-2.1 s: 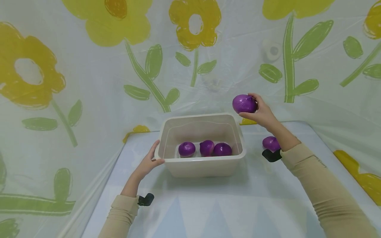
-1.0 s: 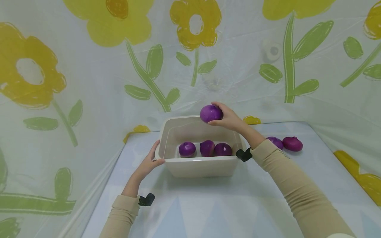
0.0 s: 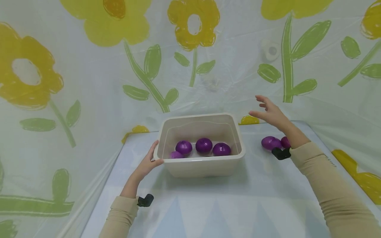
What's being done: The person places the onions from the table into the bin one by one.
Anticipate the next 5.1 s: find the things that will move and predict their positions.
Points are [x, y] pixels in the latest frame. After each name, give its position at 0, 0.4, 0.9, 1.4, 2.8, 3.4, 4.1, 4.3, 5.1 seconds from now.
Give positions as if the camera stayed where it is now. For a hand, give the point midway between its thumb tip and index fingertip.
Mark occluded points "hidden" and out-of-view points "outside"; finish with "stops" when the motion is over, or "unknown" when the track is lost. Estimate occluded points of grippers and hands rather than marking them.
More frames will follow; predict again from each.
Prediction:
glossy purple onion: [271, 143] [271, 143] [271, 143] [271, 143] [271, 143] [272, 132] [272, 120] [269, 116] [244, 104]
right hand: [252, 104] [271, 116] [275, 132] [271, 140] [270, 143] [272, 132] [271, 119] [269, 115] [244, 103]

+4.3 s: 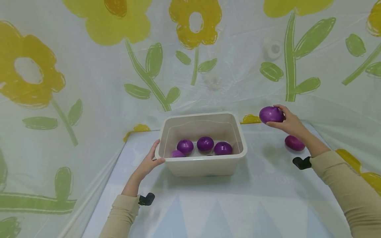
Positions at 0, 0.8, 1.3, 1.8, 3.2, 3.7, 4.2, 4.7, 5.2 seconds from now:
glossy purple onion: [271, 116] [246, 103] [229, 105] [216, 110] [196, 154] stops
right hand: [271, 114] [246, 102] [228, 104] [214, 109] [244, 108] [277, 116] [294, 128] [300, 138] [293, 141]

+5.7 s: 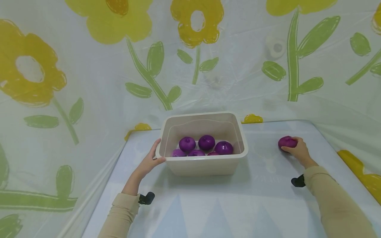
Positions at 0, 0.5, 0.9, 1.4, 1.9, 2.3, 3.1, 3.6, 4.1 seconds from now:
reddish magenta onion: [288, 143] [286, 144] [286, 139] [284, 134] [275, 121] [267, 112] [241, 100] [225, 102] [212, 109]
right hand: [288, 142] [287, 142] [287, 137] [284, 132] [275, 120] [268, 111] [242, 99] [225, 101] [212, 107]

